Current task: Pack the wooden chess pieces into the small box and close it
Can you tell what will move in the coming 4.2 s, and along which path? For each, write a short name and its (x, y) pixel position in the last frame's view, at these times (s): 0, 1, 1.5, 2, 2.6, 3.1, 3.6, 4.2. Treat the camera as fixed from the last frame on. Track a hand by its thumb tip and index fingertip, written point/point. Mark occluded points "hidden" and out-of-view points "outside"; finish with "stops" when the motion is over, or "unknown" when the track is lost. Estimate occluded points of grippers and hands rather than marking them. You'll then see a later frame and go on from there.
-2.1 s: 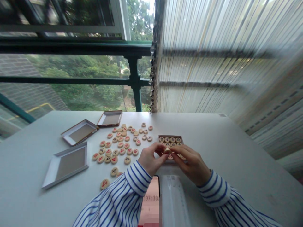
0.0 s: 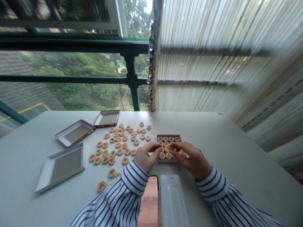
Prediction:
right hand: (174, 153)/(171, 145) (176, 149)/(174, 145) (177, 148)/(174, 144) (178, 148)/(174, 146) (177, 148)/(173, 145) (177, 149)/(173, 146) (177, 149)/(173, 146) (185, 142)/(181, 140)

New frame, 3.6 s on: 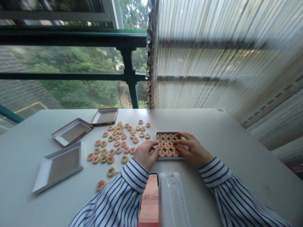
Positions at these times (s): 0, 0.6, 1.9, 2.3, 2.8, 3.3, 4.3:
left hand: (158, 148)/(159, 144) (157, 149)/(159, 143) (156, 145)/(157, 140) (134, 138)/(134, 132) (118, 137)/(119, 133) (126, 150)/(128, 145) (128, 151)/(129, 146)
right hand: (177, 146)/(173, 143) (185, 139)/(181, 137) (185, 139)/(182, 136) (184, 138)/(182, 135) (171, 134)/(169, 132) (142, 144)/(138, 139) (142, 145)/(138, 141)

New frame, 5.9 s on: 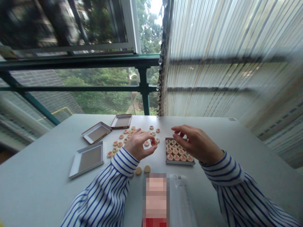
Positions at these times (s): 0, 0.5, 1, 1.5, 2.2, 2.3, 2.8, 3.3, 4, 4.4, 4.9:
round wooden chess piece: (154, 142) (170, 138) (175, 138) (176, 138) (177, 136) (177, 135) (177, 135) (178, 136) (179, 138) (180, 139) (188, 145)
left hand: (156, 146)/(155, 141) (171, 141)/(170, 136) (177, 142)/(175, 136) (178, 143)/(177, 137) (178, 139)/(175, 135) (178, 139)/(175, 135) (178, 137)/(175, 134) (179, 138)/(176, 135) (178, 138)/(176, 136) (178, 139)/(177, 137) (169, 138)/(168, 136)
right hand: (176, 136)/(171, 131) (185, 134)/(179, 129) (182, 136)/(179, 137) (179, 137)/(178, 138) (179, 136)/(178, 136) (179, 136)/(178, 136) (179, 137)/(176, 135) (178, 137)/(178, 137) (180, 141)/(178, 138) (180, 143)/(178, 140) (188, 147)/(187, 146)

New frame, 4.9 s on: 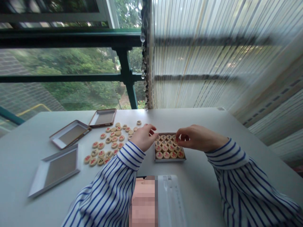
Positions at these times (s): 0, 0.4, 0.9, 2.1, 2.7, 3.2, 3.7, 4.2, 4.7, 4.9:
round wooden chess piece: (178, 140) (179, 144) (178, 146) stops
left hand: (158, 134)/(156, 131) (156, 136)/(155, 132) (155, 138)/(155, 133) (155, 139)/(156, 133) (156, 139)/(156, 134) (155, 139)/(156, 134) (155, 139)/(155, 134) (148, 129)/(147, 125) (130, 118)/(129, 116) (128, 118)/(127, 115)
right hand: (178, 143)/(177, 141) (180, 146)/(179, 145) (179, 147)/(178, 146) (179, 148)/(178, 147) (180, 148)/(179, 148) (180, 148)/(178, 148) (179, 147)/(177, 146) (179, 135)/(177, 135) (177, 131)/(174, 130) (176, 129)/(172, 127)

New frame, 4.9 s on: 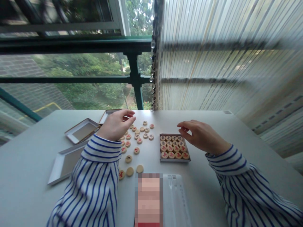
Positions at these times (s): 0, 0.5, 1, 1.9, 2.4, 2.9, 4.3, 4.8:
round wooden chess piece: hidden hidden (123, 150) (123, 150) (123, 149) (123, 147) (133, 139) (156, 131)
left hand: (137, 117)/(136, 115) (133, 121)/(132, 119) (113, 132)/(113, 132) (122, 149)/(122, 145) (125, 150)/(124, 146) (125, 150)/(124, 146) (133, 143)/(133, 135) (156, 136)/(156, 127)
right hand: (182, 130)/(178, 128) (176, 134)/(171, 128) (172, 135)/(168, 131) (139, 146)/(137, 144) (143, 147)/(140, 144) (143, 147)/(141, 143) (163, 138)/(159, 132) (178, 134)/(172, 128)

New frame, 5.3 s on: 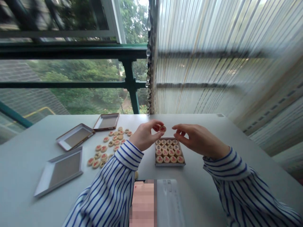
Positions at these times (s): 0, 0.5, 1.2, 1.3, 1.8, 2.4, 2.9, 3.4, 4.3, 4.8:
round wooden chess piece: (163, 129) (165, 132) (168, 137) (168, 137) (168, 135) (169, 135) (169, 136) (170, 137) (176, 141) (179, 144)
left hand: (164, 133)/(164, 126) (166, 136)/(167, 129) (168, 141)/(168, 130) (168, 141)/(168, 131) (168, 139)/(167, 131) (168, 136)/(168, 130) (168, 135)/(167, 131) (168, 136)/(167, 132) (158, 139)/(158, 136) (158, 141)/(158, 139)
right hand: (177, 135)/(172, 129) (175, 134)/(170, 131) (171, 136)/(168, 136) (171, 136)/(168, 136) (172, 138)/(167, 135) (171, 138)/(167, 134) (171, 139)/(167, 135) (171, 140)/(167, 137) (177, 144)/(176, 143) (178, 144)/(177, 144)

